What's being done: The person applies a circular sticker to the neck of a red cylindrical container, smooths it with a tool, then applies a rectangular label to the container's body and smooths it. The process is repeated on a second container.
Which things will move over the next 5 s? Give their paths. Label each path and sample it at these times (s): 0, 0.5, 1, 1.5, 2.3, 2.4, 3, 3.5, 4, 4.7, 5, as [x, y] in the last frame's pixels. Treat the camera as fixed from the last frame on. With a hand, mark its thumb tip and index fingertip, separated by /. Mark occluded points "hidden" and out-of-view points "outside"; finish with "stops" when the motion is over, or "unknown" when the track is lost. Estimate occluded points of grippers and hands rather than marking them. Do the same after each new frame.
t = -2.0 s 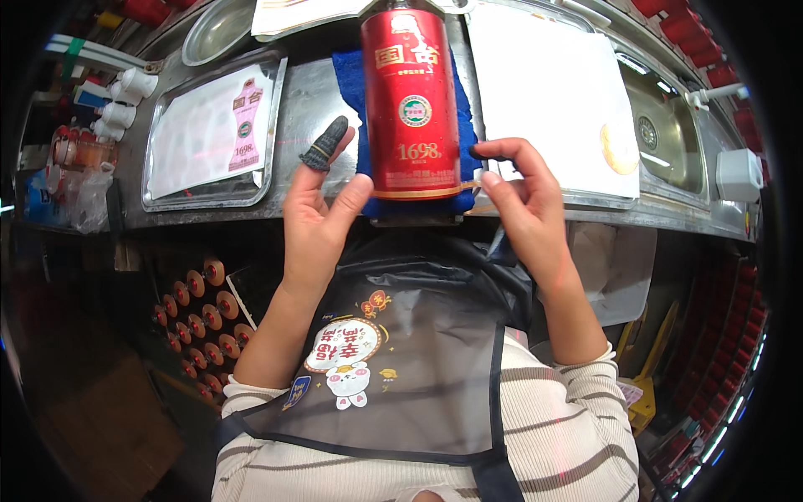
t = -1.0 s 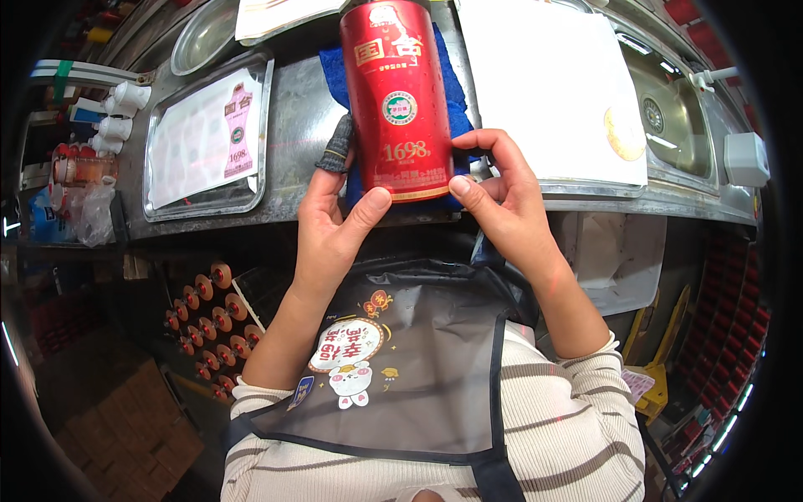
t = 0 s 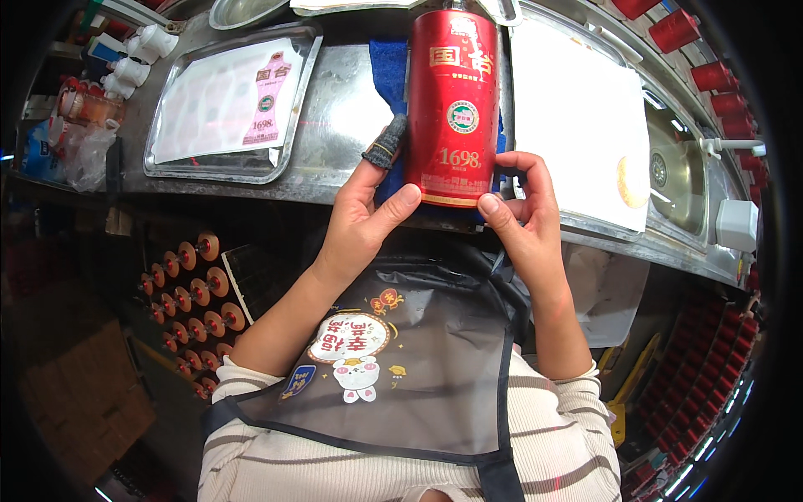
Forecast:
thin gold strip decal: [452, 201] [455, 201] [454, 200] [471, 197] [467, 195] [465, 194] [458, 199] [454, 204] [469, 203] [452, 205] [451, 203]
small blue scraper card: [498, 264] [505, 259] [504, 259] [515, 260] [514, 259] [510, 257] hidden hidden [529, 261] stops
left hand: [417, 188]/[409, 130] [417, 188]/[407, 129] [417, 197]/[401, 140] [434, 240]/[418, 220] [431, 242]/[401, 245] [431, 243]/[400, 242] [475, 216]/[472, 197] [416, 235]/[405, 190] [426, 233]/[432, 210] [411, 228]/[403, 174] [407, 236]/[406, 204]
right hand: [478, 196]/[495, 159] [489, 192]/[498, 158] [487, 192]/[498, 159] [493, 190]/[509, 158] [494, 190]/[508, 158] [489, 188]/[504, 157] [497, 197]/[492, 163] [501, 216]/[510, 215] [497, 202]/[506, 205] [495, 216]/[506, 216] [498, 208]/[505, 210]

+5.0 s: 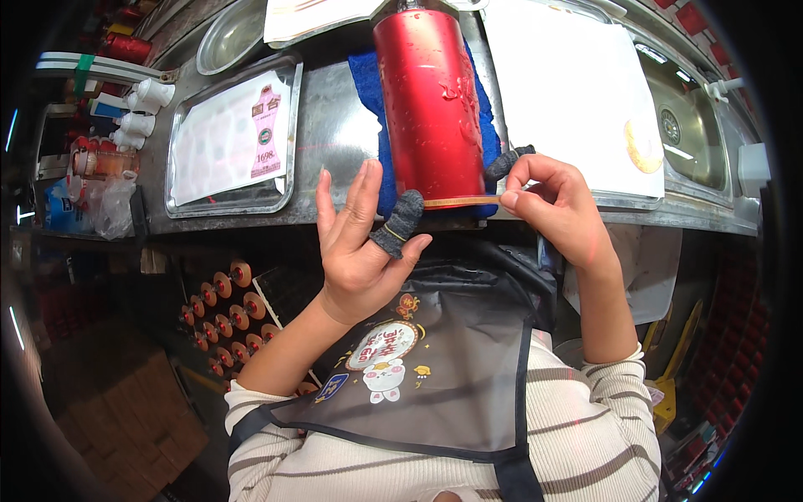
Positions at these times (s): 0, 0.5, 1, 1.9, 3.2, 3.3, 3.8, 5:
small blue scraper card: [542, 251] [533, 242] [539, 260] [528, 251] [522, 246] [524, 257] [520, 255] hidden
left hand: [418, 240]/[411, 209] [460, 220]/[464, 204] [405, 237]/[387, 203] [446, 207]/[444, 169] [438, 201]/[436, 150] [435, 211]/[416, 156] [410, 233]/[408, 201] [414, 236]/[404, 202]
right hand: [502, 198]/[510, 200] [495, 190]/[501, 192] [496, 205]/[504, 205] [490, 198]/[494, 199] [488, 186]/[486, 194] [489, 189]/[488, 199] [489, 196]/[492, 197] [426, 204]/[482, 150]

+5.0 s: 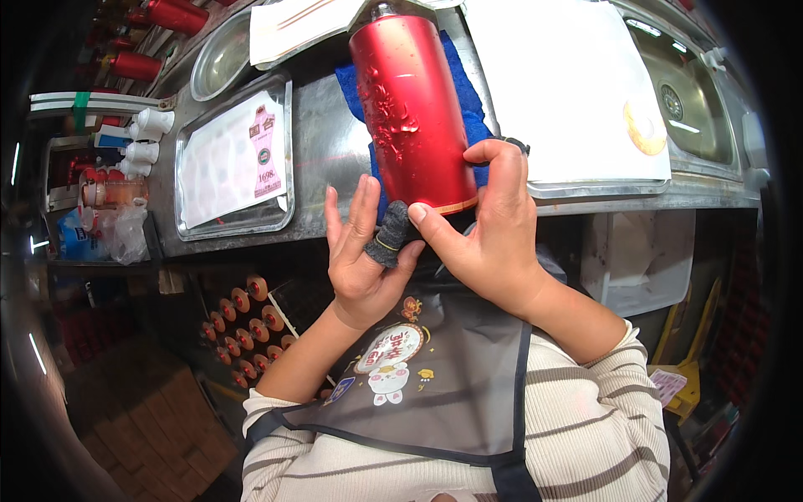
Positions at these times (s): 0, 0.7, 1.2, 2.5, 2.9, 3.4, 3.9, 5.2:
red bottle with gold 1698 label: [412, 113] [399, 117] [396, 118] [402, 111] [407, 110] [408, 111] [410, 113] [423, 117]
thin gold strip decal: [454, 207] [453, 205] [453, 201] [424, 202] [434, 202] [429, 203] [435, 201] [465, 213]
left hand: [415, 242]/[400, 209] [407, 238]/[405, 215] [400, 237]/[398, 219] [437, 215]/[391, 145] [462, 199]/[410, 139] [431, 208]/[419, 151] [435, 204]/[392, 158] [348, 9]/[355, 19]
right hand: [419, 211]/[470, 152] [447, 207]/[457, 157] [441, 200]/[448, 157] [476, 241]/[470, 225] [481, 240]/[476, 227] [473, 238]/[460, 232] [485, 229]/[483, 223] [429, 233]/[452, 110]

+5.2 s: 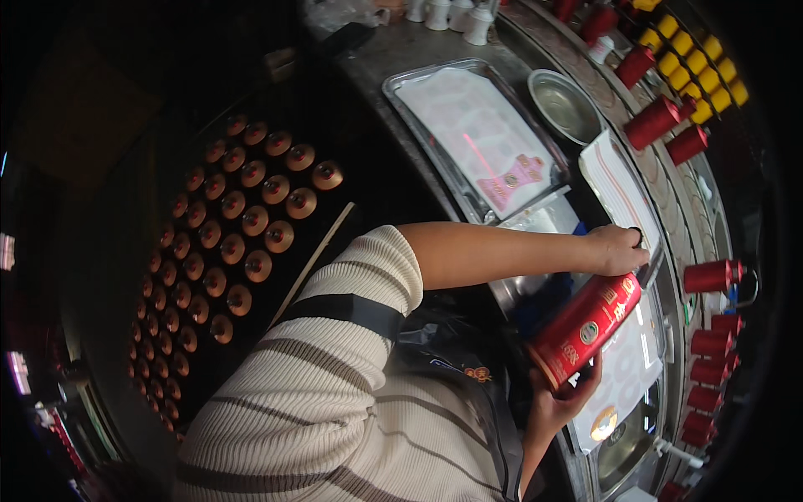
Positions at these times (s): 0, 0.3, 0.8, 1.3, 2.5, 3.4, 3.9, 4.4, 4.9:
red bottle with gold 1698 label: [587, 324] [472, 118] [88, 255] [168, 322] hidden hidden hidden hidden hidden
thin gold strip decal: [542, 369] [436, 265] hidden hidden hidden hidden hidden hidden hidden
plain red bottle: hidden hidden hidden hidden [661, 22] [660, 62] [634, 167] [630, 160] [607, 143]
gold ring sticker: [604, 424] [604, 424] [604, 424] [604, 424] [604, 424] [604, 424] [604, 424] [604, 424] [625, 365]
small blue scraper card: hidden hidden hidden hidden [587, 281] [610, 309] [607, 339] [603, 366] [598, 388]
left hand: [639, 252]/[627, 242] [489, 11]/[494, 5] [73, 230]/[58, 237] [167, 322]/[159, 327] [424, 28]/[431, 6] [664, 64]/[657, 30] [604, 206]/[633, 150] [593, 178]/[641, 145] [534, 86]/[538, 65]
right hand: [531, 362]/[596, 340] [479, 294]/[533, 225] [448, 205]/[470, 136] [454, 195]/[461, 138] [621, 248]/[591, 236] [624, 306]/[619, 295] [575, 254]/[607, 223] [553, 245]/[612, 213] [619, 368]/[625, 367]

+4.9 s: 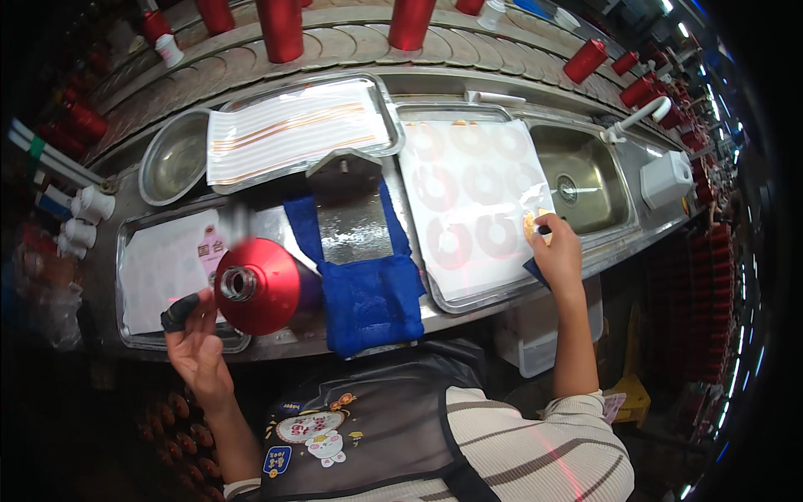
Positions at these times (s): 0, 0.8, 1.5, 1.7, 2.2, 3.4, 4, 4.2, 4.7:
plain red bottle: [263, 286] [263, 286] [263, 286] [263, 286] [289, 276] [266, 302] [266, 278] [264, 275] [277, 264]
gold ring sticker: [533, 227] [539, 209] [569, 187] [561, 182] [537, 186] [313, 333] [292, 298] [289, 291] [277, 296]
small blue scraper card: [537, 270] [555, 239] [581, 206] [572, 202] [557, 221] [385, 335] hidden hidden hidden
left hand: [211, 339]/[186, 295] [244, 326]/[231, 303] [244, 322]/[233, 303] [246, 326]/[226, 303] [325, 302]/[258, 240] [307, 330]/[267, 312] [296, 294]/[223, 266] [290, 295]/[234, 248] [292, 296]/[243, 243]
right hand: [532, 235]/[535, 224] [555, 211]/[563, 219] [577, 178]/[581, 182] [571, 175]/[575, 181] [549, 182]/[547, 178] [343, 278]/[311, 240] [326, 232]/[327, 220] [325, 220]/[330, 210] [310, 256]/[303, 171]

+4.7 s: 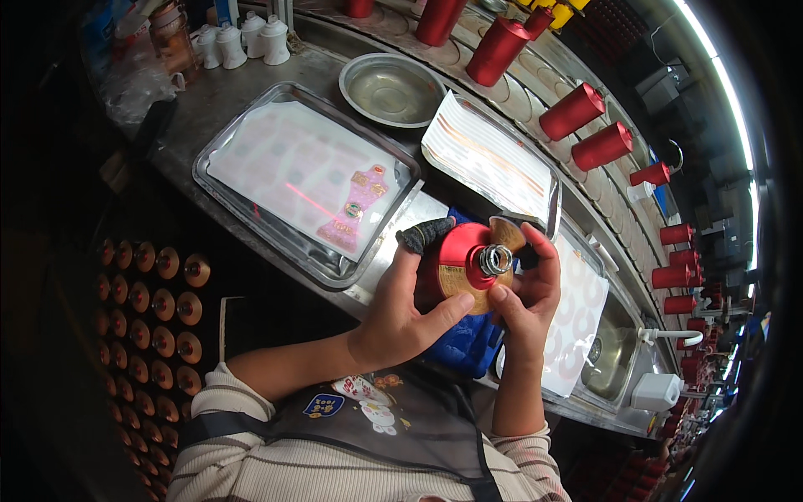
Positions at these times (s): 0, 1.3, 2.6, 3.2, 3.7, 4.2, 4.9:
gold ring sticker: [470, 291] [472, 286] [462, 284] [459, 284] [456, 269] [447, 273] [446, 275]
left hand: [467, 297]/[450, 225] [454, 279]/[452, 221] [456, 305]/[447, 222] [433, 302]/[434, 252] [458, 314]/[455, 294] [454, 295]/[442, 223] [438, 310]/[462, 215]
right hand: [495, 281]/[524, 224] [500, 271]/[519, 221] [484, 271]/[505, 224] [479, 276]/[507, 220] [492, 267]/[507, 217] [480, 251]/[495, 204] [480, 275]/[516, 230]

